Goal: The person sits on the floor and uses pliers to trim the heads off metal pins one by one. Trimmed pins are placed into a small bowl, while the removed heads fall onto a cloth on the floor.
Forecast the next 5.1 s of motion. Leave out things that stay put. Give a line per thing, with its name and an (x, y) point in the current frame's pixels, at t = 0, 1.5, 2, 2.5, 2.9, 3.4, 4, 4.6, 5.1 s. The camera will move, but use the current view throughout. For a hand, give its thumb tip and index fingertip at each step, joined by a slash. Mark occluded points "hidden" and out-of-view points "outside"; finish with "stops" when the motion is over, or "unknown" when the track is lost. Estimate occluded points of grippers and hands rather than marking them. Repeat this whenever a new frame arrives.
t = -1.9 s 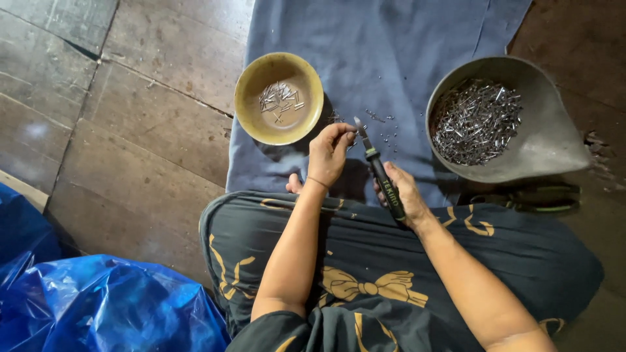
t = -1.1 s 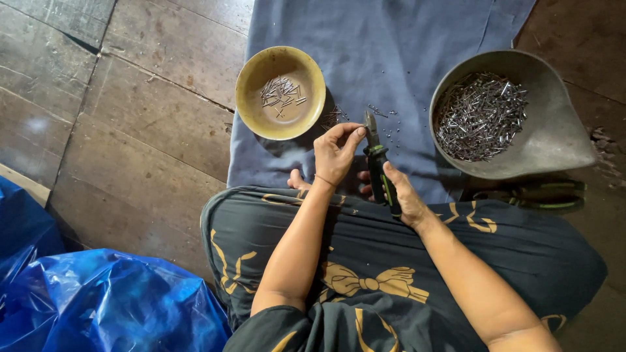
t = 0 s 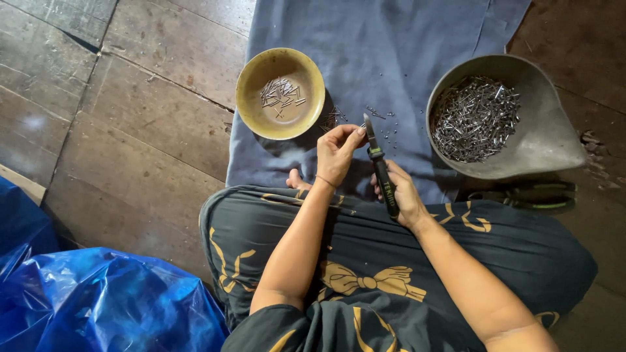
black and green cutting pliers: (379, 164) (380, 162) (382, 163) (382, 170) (382, 167) (380, 166) (379, 165) (398, 155) (396, 154)
left hand: (365, 129)/(365, 131) (370, 130)/(371, 131) (371, 130)/(374, 132) (369, 141)/(370, 135) (370, 133)/(370, 128) (371, 134)/(369, 130) (368, 128)/(369, 130) (341, 128)/(348, 118) (358, 131)/(355, 133)
right hand: (380, 175)/(371, 177) (361, 175)/(362, 191) (367, 178)/(374, 176) (386, 180)/(388, 162) (389, 171)/(371, 173) (376, 168)/(363, 169) (361, 174)/(366, 190) (384, 156)/(383, 177) (382, 158)/(385, 173)

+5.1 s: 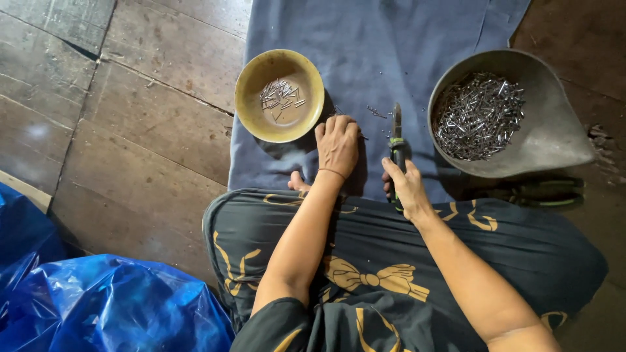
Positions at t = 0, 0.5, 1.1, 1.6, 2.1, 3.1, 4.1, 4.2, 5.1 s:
black and green cutting pliers: (397, 154) (398, 154) (394, 156) (392, 157) (377, 166) (385, 160) (388, 171) (390, 171) (402, 162)
small metal pin: hidden hidden hidden (334, 119) (346, 125) (362, 126) (381, 129) (384, 130) hidden
left hand: (359, 131)/(355, 133) (365, 134)/(361, 137) (363, 139)/(357, 141) (334, 121)/(331, 114) (345, 126)/(335, 108) (366, 133)/(361, 120) (383, 131)/(382, 131) (385, 131)/(384, 131) (307, 189)/(324, 170)
right hand: (383, 158)/(387, 173) (387, 155)/(386, 172) (404, 156)/(390, 160) (395, 171)/(388, 165) (378, 174)/(379, 164) (399, 155)/(371, 165) (371, 178)/(371, 196) (372, 179)/(372, 196) (382, 171)/(385, 184)

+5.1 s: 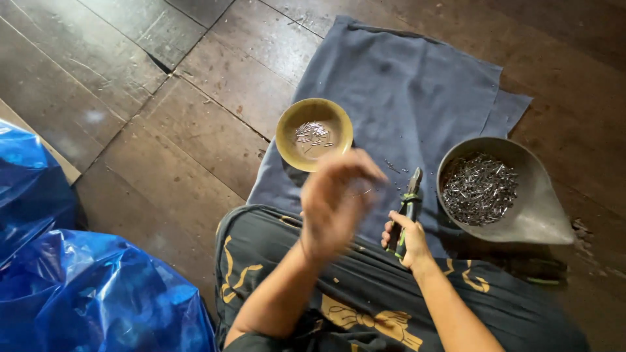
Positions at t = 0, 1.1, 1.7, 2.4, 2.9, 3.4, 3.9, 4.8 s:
black and green cutting pliers: (408, 210) (406, 208) (406, 210) (406, 211) (404, 209) (393, 211) (382, 222) (389, 213)
small metal pin: hidden hidden hidden hidden (377, 187) (366, 174) (367, 175) (387, 178)
left hand: (348, 187)/(367, 173) (382, 180)/(390, 171) (354, 183)/(357, 183) (361, 195)/(375, 178) (375, 187)/(375, 184) (365, 180)/(360, 168) (369, 180)/(361, 171) (385, 179)/(386, 180)
right hand: (389, 215)/(389, 227) (390, 211)/(391, 219) (390, 214)/(391, 224) (390, 214)/(392, 223) (406, 215)/(392, 208) (397, 216)/(389, 210) (389, 215)/(380, 213) (401, 211)/(378, 220)

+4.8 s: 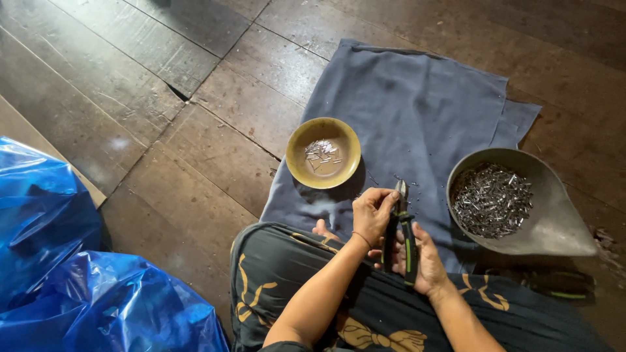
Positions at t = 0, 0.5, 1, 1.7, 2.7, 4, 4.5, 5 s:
black and green cutting pliers: (401, 228) (401, 234) (398, 231) (411, 231) (415, 225) (396, 229) stops
left hand: (395, 194)/(396, 195) (402, 196)/(403, 199) (394, 192)/(397, 195) (372, 195)/(369, 189) (366, 204)/(377, 197) (376, 198)/(376, 179) (374, 197)/(374, 175) (383, 199)/(381, 184)
right hand: (413, 226)/(390, 235) (381, 242)/(381, 246) (379, 242)/(380, 244) (393, 233)/(393, 244) (400, 233)/(404, 235) (396, 231)/(399, 225) (397, 231)/(399, 225) (409, 223)/(391, 237)

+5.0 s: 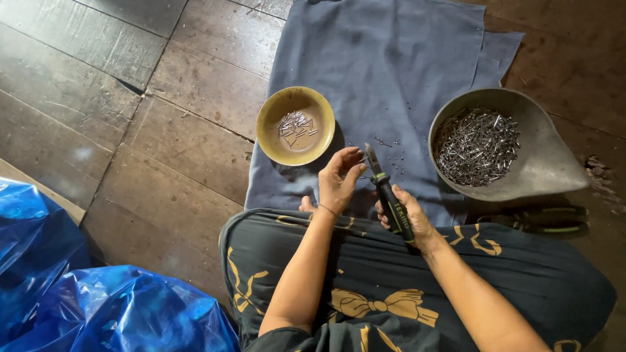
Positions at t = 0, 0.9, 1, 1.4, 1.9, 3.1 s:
small metal pin: (363, 159) (372, 153) (374, 153) (380, 152) (372, 150) (379, 151)
left hand: (364, 164)/(359, 149) (372, 157)/(372, 155) (374, 156)/(374, 154) (380, 153)/(381, 153) (372, 150)/(374, 152) (378, 153)/(378, 152)
right hand: (394, 184)/(378, 201) (368, 194)/(368, 212) (368, 194)/(370, 211) (372, 203)/(375, 205) (388, 186)/(373, 196) (374, 187)/(368, 199)

